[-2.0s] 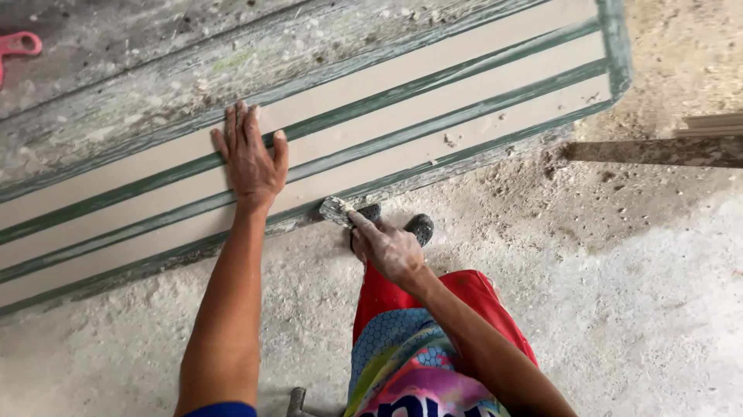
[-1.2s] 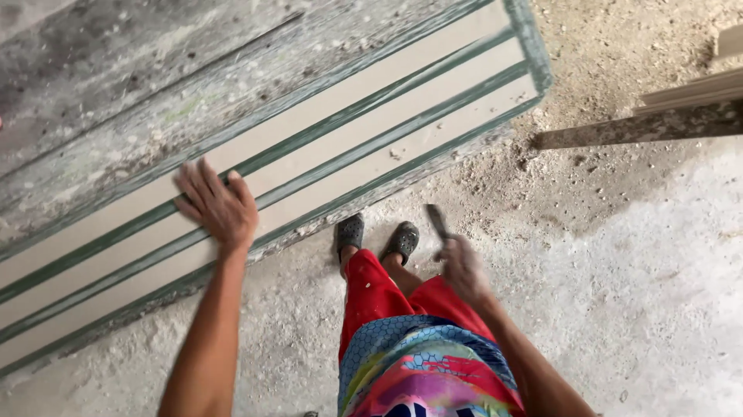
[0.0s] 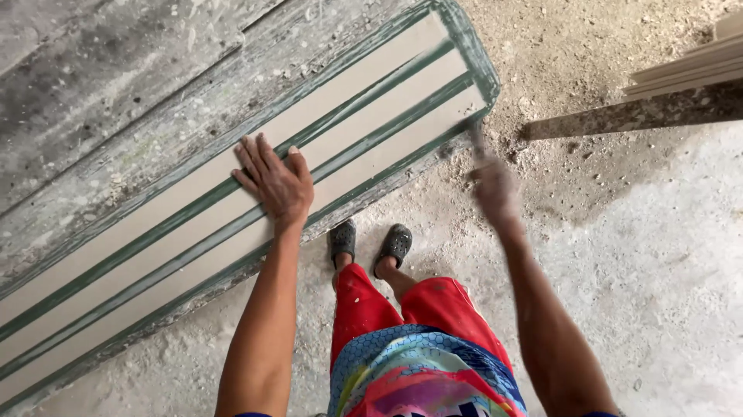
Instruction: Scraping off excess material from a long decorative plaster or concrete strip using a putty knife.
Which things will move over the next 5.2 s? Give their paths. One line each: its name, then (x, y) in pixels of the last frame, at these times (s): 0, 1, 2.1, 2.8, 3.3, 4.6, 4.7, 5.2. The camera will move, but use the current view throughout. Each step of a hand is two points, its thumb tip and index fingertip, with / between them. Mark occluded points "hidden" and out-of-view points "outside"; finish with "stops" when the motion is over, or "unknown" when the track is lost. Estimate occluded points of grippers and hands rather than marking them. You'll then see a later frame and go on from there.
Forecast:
putty knife: (479, 148) (494, 121) (515, 81) (544, 71) (488, 82) (502, 135) (504, 121) (483, 77)
right hand: (471, 169)/(462, 166) (506, 137)/(496, 136) (524, 69)/(517, 97) (542, 85)/(540, 94) (501, 93)/(489, 70) (508, 150)/(509, 131) (510, 136)/(508, 112) (484, 81)/(486, 64)

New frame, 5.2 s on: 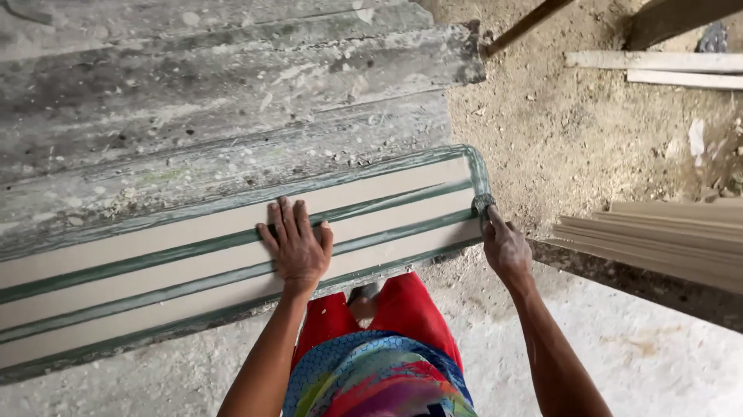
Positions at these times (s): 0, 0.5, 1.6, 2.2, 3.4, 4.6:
putty knife: (486, 215) (483, 194) (495, 183) (474, 181) (431, 189) (354, 211)
left hand: (322, 223)/(298, 201) (316, 222)/(293, 203) (320, 239)/(253, 247) (322, 240)/(251, 248) (322, 238)/(257, 243) (322, 248)/(259, 243)
right hand: (487, 220)/(490, 206) (486, 198)/(485, 189) (505, 190)/(489, 179) (488, 186)/(468, 176) (444, 194)/(427, 185) (367, 216)/(351, 205)

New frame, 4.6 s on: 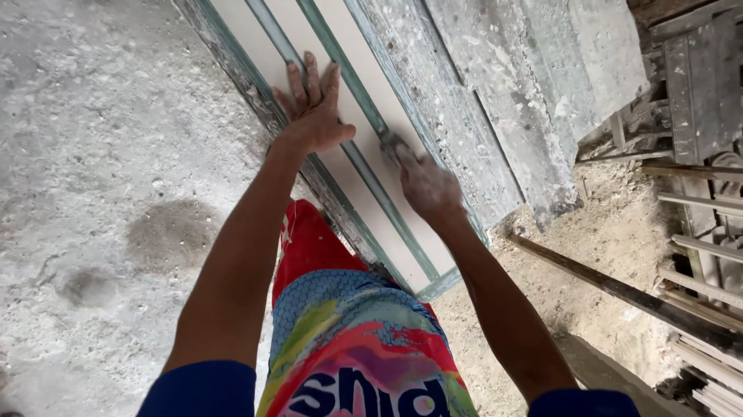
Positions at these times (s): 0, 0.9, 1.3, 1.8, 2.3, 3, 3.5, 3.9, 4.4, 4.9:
putty knife: (401, 154) (428, 272) (416, 244) (389, 200) (380, 181) (392, 200) (376, 177) (334, 106) (317, 86) (317, 80)
left hand: (352, 135)/(333, 65) (352, 131)/(328, 63) (349, 130)/(327, 61) (351, 130)/(327, 62) (352, 126)/(329, 63) (354, 115)/(327, 59) (349, 104)/(323, 59) (334, 95)/(310, 54) (280, 45)/outside (274, 56)/outside
right hand: (404, 169)/(404, 150) (427, 286)/(427, 262) (417, 265)/(416, 242) (389, 220)/(388, 197) (379, 201)/(382, 181) (388, 212)/(388, 189) (372, 190)/(374, 167) (333, 128)/(340, 118) (317, 106)/(320, 86) (311, 90)/(315, 71)

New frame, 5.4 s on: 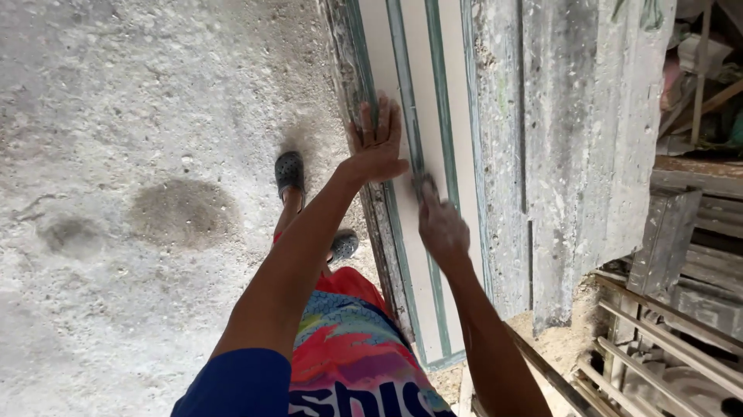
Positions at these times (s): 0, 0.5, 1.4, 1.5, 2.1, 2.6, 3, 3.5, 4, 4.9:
putty knife: (428, 195) (428, 184) (412, 80) (418, 121) (417, 117) (414, 95) (414, 83) (418, 104) (447, 257) (450, 373)
left hand: (406, 163)/(393, 104) (406, 168)/(395, 106) (387, 122)/(368, 45) (386, 126)/(369, 48) (388, 131)/(369, 50) (387, 126)/(370, 46) (388, 129)/(371, 49) (388, 132)/(370, 49) (386, 126)/(368, 48) (436, 353)/(442, 324)
right hand: (424, 199)/(428, 181) (423, 189)/(427, 171) (406, 91)/(411, 77) (414, 128)/(418, 111) (411, 114)/(417, 98) (408, 96)/(414, 82) (408, 83)/(416, 72) (416, 107)/(421, 106) (443, 266)/(447, 252) (459, 372)/(449, 375)

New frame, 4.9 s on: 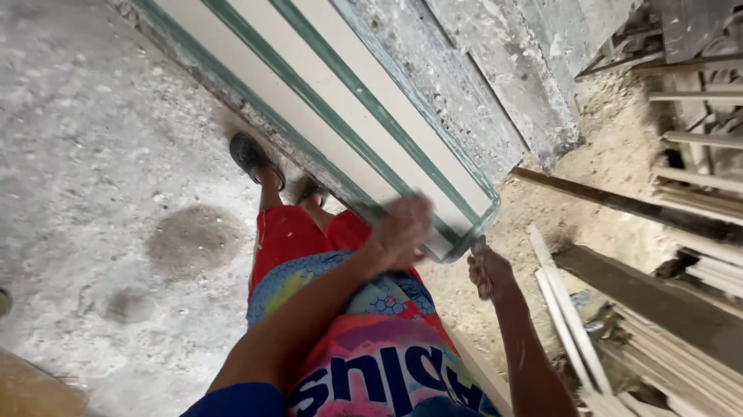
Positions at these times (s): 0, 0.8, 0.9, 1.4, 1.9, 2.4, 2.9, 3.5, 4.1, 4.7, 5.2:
putty knife: (478, 253) (497, 263) (529, 256) (513, 274) (418, 173) (354, 124) outside outside outside outside outside
left hand: (430, 245)/(426, 214) (387, 191)/(375, 152) (385, 194)/(374, 157) (375, 196)/(371, 156) (329, 134)/(331, 92) outside outside outside outside outside outside
right hand: (487, 247)/(479, 254) (499, 274)/(495, 273) (520, 258)/(514, 253) (508, 266)/(501, 262) (415, 183)/(425, 162) (348, 137)/(363, 117) (194, 5)/outside outside outside outside outside

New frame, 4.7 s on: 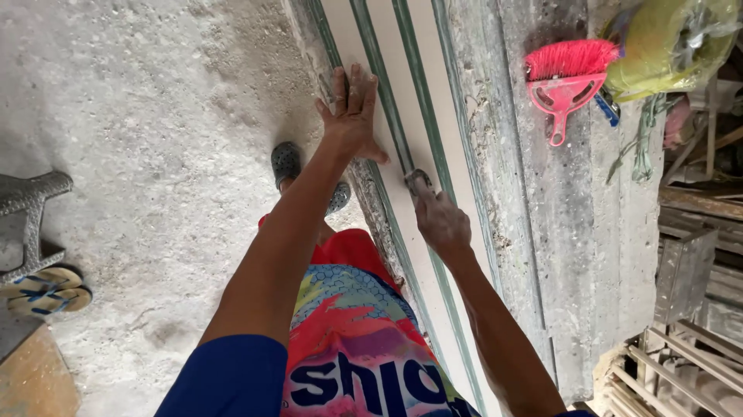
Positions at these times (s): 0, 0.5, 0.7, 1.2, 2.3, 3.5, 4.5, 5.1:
putty knife: (421, 188) (411, 149) (425, 199) (418, 181) (380, 45) outside outside outside
left hand: (386, 166)/(369, 79) (385, 167)/(371, 77) (387, 168)/(372, 78) (385, 167)/(370, 79) (378, 146)/(354, 68) (328, 6)/outside outside outside
right hand: (420, 205)/(420, 186) (409, 165)/(410, 147) (421, 207)/(423, 185) (415, 186)/(419, 168) (380, 60)/(386, 42) outside outside outside

